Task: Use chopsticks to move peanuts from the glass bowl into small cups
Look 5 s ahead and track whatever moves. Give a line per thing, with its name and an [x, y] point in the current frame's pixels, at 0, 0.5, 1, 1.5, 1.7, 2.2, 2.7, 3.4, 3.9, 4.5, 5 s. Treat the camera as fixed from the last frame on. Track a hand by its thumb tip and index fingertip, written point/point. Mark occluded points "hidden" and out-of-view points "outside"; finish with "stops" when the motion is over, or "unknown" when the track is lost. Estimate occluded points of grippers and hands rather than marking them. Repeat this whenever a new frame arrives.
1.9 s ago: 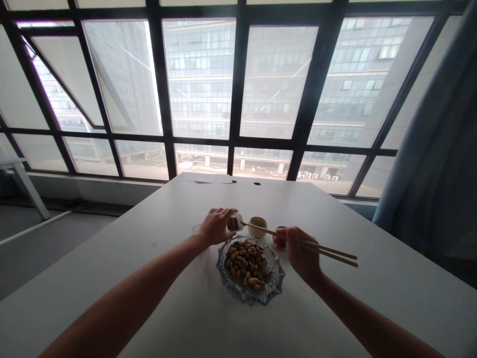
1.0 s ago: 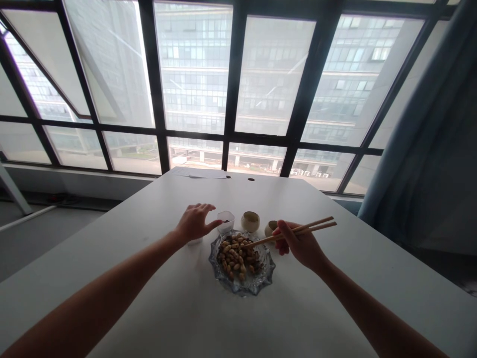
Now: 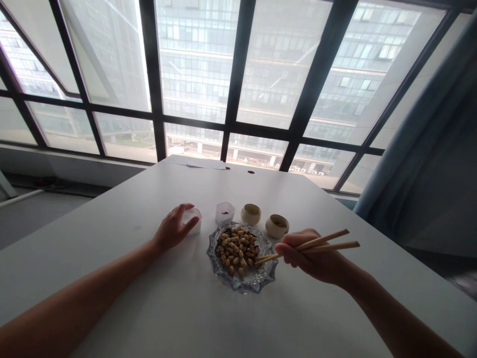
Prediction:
wooden chopsticks: [306, 248] [305, 247] [306, 248] [304, 247] [306, 232] [296, 251] [303, 249] [294, 295] [306, 253] [256, 235] [280, 234]
translucent hexagonal plastic cup: [192, 221] [192, 221] [192, 221] [192, 221] [192, 221] [191, 219] [194, 220] [193, 221] [192, 224] [180, 224] [178, 224]
left hand: [198, 217]/[193, 209] [198, 217]/[193, 209] [198, 218]/[194, 209] [198, 218]/[194, 209] [199, 219]/[194, 209] [200, 222]/[195, 209] [200, 224]/[194, 209] [202, 228]/[196, 209] [202, 230]/[198, 211] [204, 232]/[203, 212] [202, 231]/[202, 212]
right hand: [276, 248]/[288, 268] [275, 248]/[286, 266] [275, 247]/[287, 266] [275, 245]/[285, 263] [286, 221]/[285, 238] [294, 234]/[284, 247] [302, 231]/[290, 242] [283, 302]/[268, 285] [302, 237]/[287, 248] [237, 223]/[232, 234] [259, 224]/[258, 244]

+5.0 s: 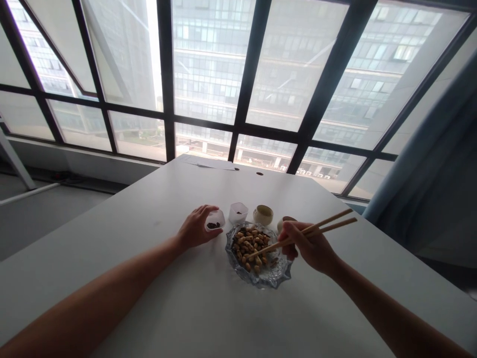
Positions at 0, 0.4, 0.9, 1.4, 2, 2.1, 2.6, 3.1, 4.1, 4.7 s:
wooden chopsticks: [302, 235] [317, 238] [327, 239] [325, 252] [320, 283] [321, 276] [321, 246] [322, 254] stops
translucent hexagonal plastic cup: [214, 221] [215, 221] [216, 221] [216, 221] [216, 222] [216, 221] [217, 221] [224, 221] [227, 221] [231, 224]
left hand: [219, 229]/[219, 211] [220, 228]/[218, 211] [220, 229]/[218, 212] [220, 228]/[218, 212] [220, 229]/[218, 213] [220, 228]/[218, 213] [219, 228]/[217, 212] [219, 227]/[217, 212] [218, 226]/[217, 209] [239, 213]/[232, 197]
right hand: [282, 224]/[279, 243] [293, 234]/[294, 250] [300, 236]/[301, 250] [295, 247]/[301, 264] [286, 273]/[306, 293] [289, 269]/[308, 290] [315, 229]/[307, 240] [318, 237]/[306, 247] [318, 238]/[304, 248] [323, 237]/[307, 246]

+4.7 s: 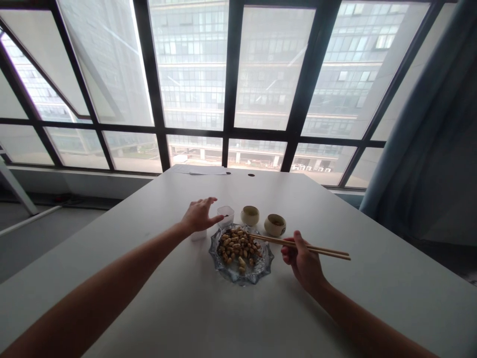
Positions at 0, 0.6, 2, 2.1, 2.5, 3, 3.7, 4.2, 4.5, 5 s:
wooden chopsticks: [300, 246] [297, 227] [288, 246] [284, 251] [290, 236] [292, 227] [302, 227] [328, 215] [338, 213] [345, 213]
peanut: hidden hidden hidden hidden hidden [243, 224] [245, 222] [272, 204] [282, 200] [287, 199]
left hand: [222, 217]/[217, 202] [225, 220]/[231, 202] [203, 218]/[201, 212] [203, 222]/[201, 214] [203, 224]/[201, 215] [204, 226]/[201, 216] [205, 227]/[201, 214] [253, 216]/[245, 201] [261, 224]/[253, 209] [259, 226]/[255, 208]
right hand: [295, 230]/[286, 241] [292, 212]/[280, 222] [267, 240]/[274, 258] [263, 246]/[273, 264] [274, 226]/[273, 241] [285, 212]/[282, 225] [291, 212]/[284, 224] [322, 198]/[312, 211] [335, 195]/[323, 208] [342, 195]/[328, 207]

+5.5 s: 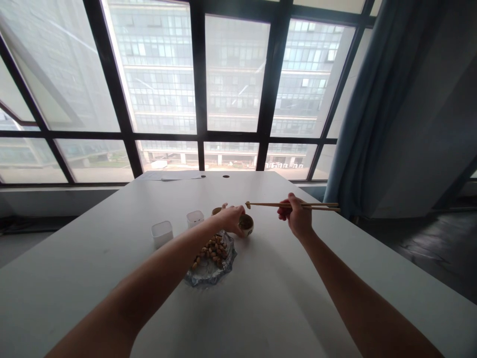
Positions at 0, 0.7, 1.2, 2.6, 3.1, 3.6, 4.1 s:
wooden chopsticks: [294, 206] [269, 216] [249, 228] [235, 270] [253, 219] [251, 239] [243, 253]
translucent hexagonal plastic cup: [162, 233] [162, 233] [162, 233] [162, 233] [156, 233] [155, 231] [152, 232]
left hand: [246, 238]/[245, 215] [232, 222]/[231, 205] [162, 217]/[161, 213] [164, 230]/[164, 221] [165, 231]/[164, 221] [168, 237]/[163, 220] [167, 238]/[164, 220]
right hand: [289, 191]/[283, 204] [259, 203]/[258, 220] [232, 220]/[236, 236] [210, 259]/[225, 269] [241, 208]/[243, 220] [228, 228]/[234, 240] [221, 242]/[227, 251]

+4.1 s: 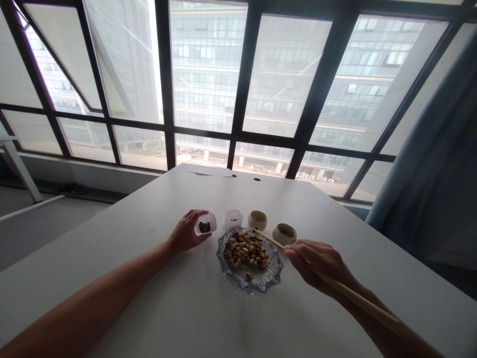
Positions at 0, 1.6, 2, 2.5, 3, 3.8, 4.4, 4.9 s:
wooden chopsticks: [317, 271] [285, 234] [302, 246] [306, 260] [302, 269] [278, 265] [293, 259] [317, 269]
translucent hexagonal plastic cup: [206, 224] hidden [208, 230] [208, 230] [208, 230] [201, 223] [189, 232] [200, 232]
left hand: [209, 231]/[209, 213] [236, 225]/[241, 204] [232, 224]/[232, 205] [223, 219]/[217, 208] [202, 225]/[195, 214] [207, 235]/[200, 215] stops
right hand: [287, 253]/[291, 263] [262, 224]/[265, 234] [278, 235]/[282, 256] [281, 252]/[287, 273] [283, 256]/[278, 271] [252, 254]/[258, 269] [270, 242]/[265, 254] [306, 247]/[294, 256]

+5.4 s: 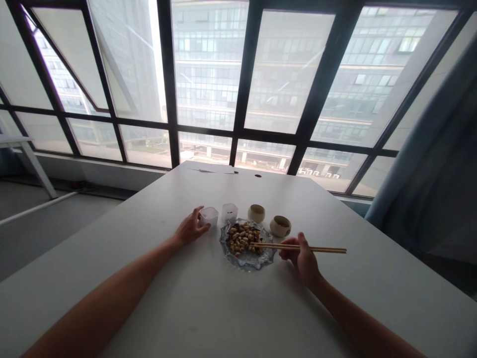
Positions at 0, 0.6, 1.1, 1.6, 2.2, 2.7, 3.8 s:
wooden chopsticks: [300, 248] [298, 248] [273, 245] [273, 244] [273, 242] [273, 235] [284, 224]
right hand: [300, 232]/[284, 246] [284, 236]/[281, 247] [252, 236]/[264, 251] [253, 238]/[255, 245] [254, 233]/[253, 240] [261, 226]/[261, 238] [278, 212]/[272, 221]

